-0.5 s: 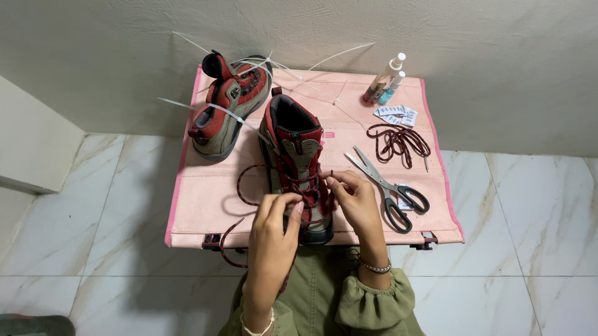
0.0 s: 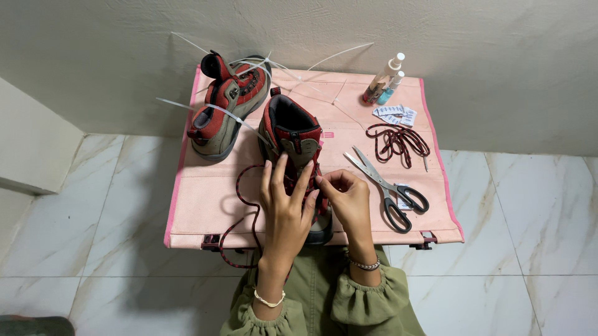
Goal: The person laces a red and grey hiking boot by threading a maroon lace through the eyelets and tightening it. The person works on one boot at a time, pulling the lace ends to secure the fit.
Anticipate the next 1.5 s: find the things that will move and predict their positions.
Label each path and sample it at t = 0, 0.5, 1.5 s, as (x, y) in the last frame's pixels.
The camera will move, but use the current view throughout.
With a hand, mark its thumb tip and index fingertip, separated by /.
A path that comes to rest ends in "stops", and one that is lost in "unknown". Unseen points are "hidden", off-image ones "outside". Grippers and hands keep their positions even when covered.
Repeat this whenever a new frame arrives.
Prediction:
right hand: (314, 177)/(317, 181) (319, 165)/(323, 164) (315, 162)/(316, 155)

